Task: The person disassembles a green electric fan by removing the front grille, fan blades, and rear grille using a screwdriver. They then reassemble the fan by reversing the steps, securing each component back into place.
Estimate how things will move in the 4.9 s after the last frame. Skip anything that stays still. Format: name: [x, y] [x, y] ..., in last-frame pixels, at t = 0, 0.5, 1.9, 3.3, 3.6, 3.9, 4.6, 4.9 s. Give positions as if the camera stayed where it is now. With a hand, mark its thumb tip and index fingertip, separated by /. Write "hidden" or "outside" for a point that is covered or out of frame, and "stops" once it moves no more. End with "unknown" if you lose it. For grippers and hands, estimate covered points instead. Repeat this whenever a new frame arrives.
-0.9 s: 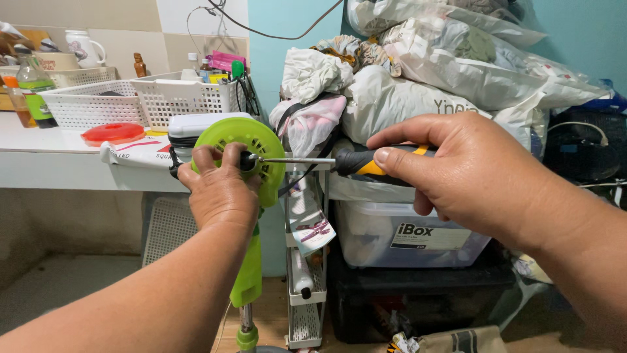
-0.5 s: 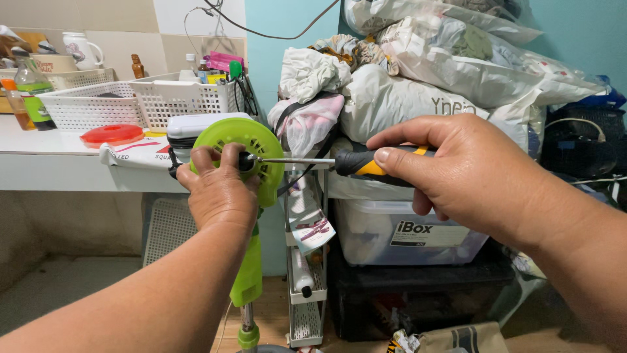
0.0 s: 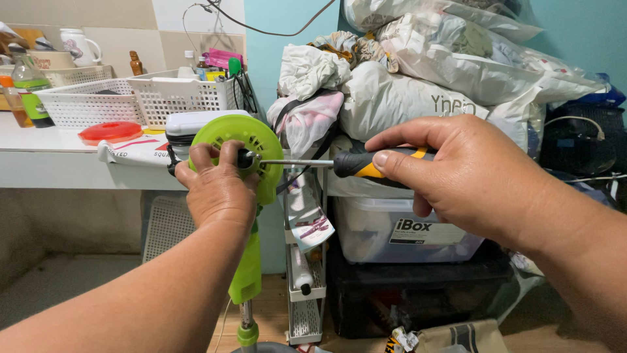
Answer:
black and yellow screwdriver: [366, 164] [365, 164] [363, 164] [353, 180] [351, 165] [351, 162] [365, 160] [347, 165]
left hand: [257, 183]/[243, 150] [256, 183]/[243, 150] [258, 183]/[243, 150] [252, 184]/[242, 149] [253, 185]/[243, 151] [253, 185]/[244, 151] [256, 186]/[245, 139] [251, 192]/[184, 144]
right hand: [374, 161]/[370, 157] [376, 159]/[371, 155] [374, 163]/[369, 157] [359, 178]/[368, 191] [366, 160]/[374, 160] [364, 180]/[378, 157] [378, 172]/[377, 171] [380, 185]/[376, 152]

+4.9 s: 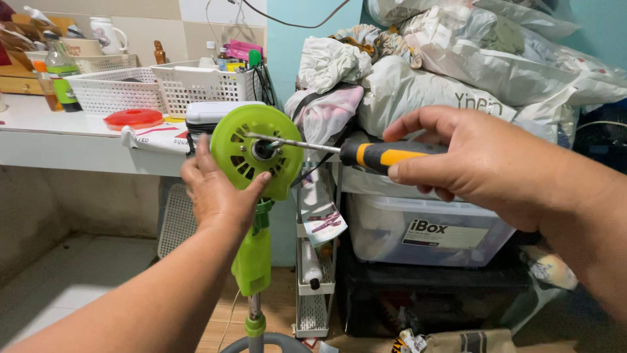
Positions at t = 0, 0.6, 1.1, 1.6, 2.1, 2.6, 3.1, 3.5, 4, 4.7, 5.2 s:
black and yellow screwdriver: [362, 155] [336, 124] [337, 108] [331, 111] [332, 114] [315, 138] [326, 142] [318, 143] [321, 140] [316, 138] [321, 114]
left hand: [265, 179]/[202, 129] [258, 168]/[215, 132] [258, 169]/[216, 131] [256, 171]/[216, 131] [256, 170]/[215, 132] [255, 171]/[212, 132] [255, 171]/[214, 133] [254, 173]/[214, 134] [254, 172]/[215, 135] [253, 171]/[214, 135] [255, 174]/[220, 136]
right hand: [395, 175]/[391, 143] [371, 140]/[372, 92] [371, 120]/[362, 78] [361, 124]/[354, 86] [359, 129]/[353, 94] [341, 161]/[329, 139] [355, 166]/[341, 145] [350, 169]/[337, 146] [348, 165]/[336, 143] [357, 166]/[332, 153] [360, 130]/[337, 112]

